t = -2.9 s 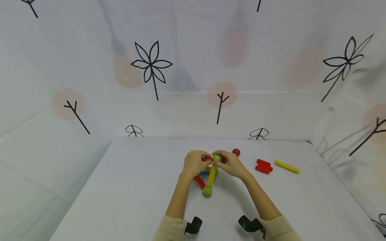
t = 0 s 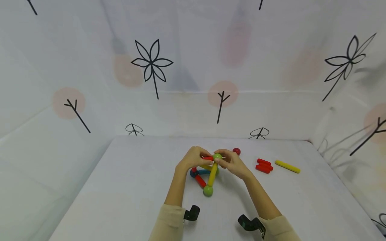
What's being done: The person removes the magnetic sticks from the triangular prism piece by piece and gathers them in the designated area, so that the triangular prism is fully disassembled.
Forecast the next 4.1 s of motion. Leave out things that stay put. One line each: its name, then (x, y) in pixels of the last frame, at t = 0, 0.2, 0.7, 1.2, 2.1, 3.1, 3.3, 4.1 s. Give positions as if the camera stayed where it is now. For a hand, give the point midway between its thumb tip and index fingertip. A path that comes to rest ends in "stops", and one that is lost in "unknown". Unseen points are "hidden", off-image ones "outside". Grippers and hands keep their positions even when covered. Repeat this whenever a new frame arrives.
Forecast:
green magnetic ball: (217, 158) (218, 158) (218, 158) (218, 158) (220, 157) (225, 202) (225, 202) hidden
right hand: (220, 157) (219, 158) (219, 159) (220, 158) (224, 156) (222, 155) (228, 154) (240, 166)

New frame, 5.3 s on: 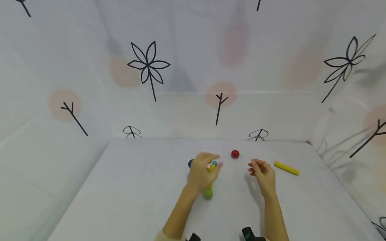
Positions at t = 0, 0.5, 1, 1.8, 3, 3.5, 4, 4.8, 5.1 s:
right hand: (258, 162) (260, 162) (263, 163) (260, 188) outside (213, 224) (233, 180) (216, 157) (211, 159)

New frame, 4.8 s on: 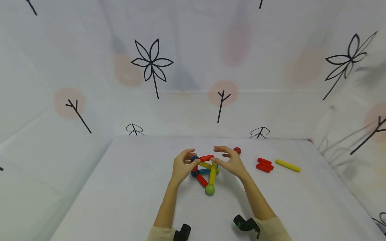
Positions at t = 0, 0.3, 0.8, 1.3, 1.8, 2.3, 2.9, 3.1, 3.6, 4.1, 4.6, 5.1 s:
short red magnetic stick: (206, 158) (207, 158) (207, 158) (210, 155) (228, 154) (265, 164) (266, 176) (266, 178) (266, 174) stops
right hand: (219, 154) (213, 156) (211, 159) (214, 156) (234, 155) (269, 164) (273, 178) (272, 178) (274, 176) (275, 174) (262, 165) (232, 161)

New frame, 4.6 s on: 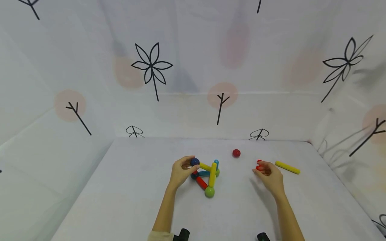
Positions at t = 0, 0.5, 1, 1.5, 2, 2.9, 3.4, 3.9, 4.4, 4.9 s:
long yellow magnetic stick: (212, 175) (212, 175) (212, 175) (212, 175) (213, 175) (219, 180) (223, 183) (226, 188) (227, 188) (240, 181)
left hand: (203, 162) (202, 163) (201, 164) (201, 164) (200, 166) (214, 186) (217, 191) stops
right hand: (262, 167) (231, 163) (222, 164) (217, 167) (217, 168) (227, 175) (231, 181) (234, 188) (236, 189) (249, 182)

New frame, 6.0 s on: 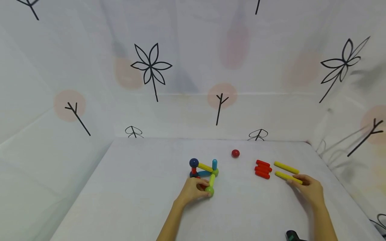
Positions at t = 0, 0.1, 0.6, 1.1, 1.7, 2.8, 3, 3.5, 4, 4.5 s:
short light blue magnetic stick: (215, 164) (215, 164) (215, 164) (215, 164) (215, 164) (214, 163) (214, 162) (221, 163) (222, 167) (225, 171)
left hand: (216, 191) (216, 191) (216, 191) (211, 185) (199, 161) (202, 167) stops
right hand: (300, 180) (299, 179) (302, 178) (305, 176) (287, 164) (218, 164) (217, 163) (221, 162) (226, 167) (231, 172)

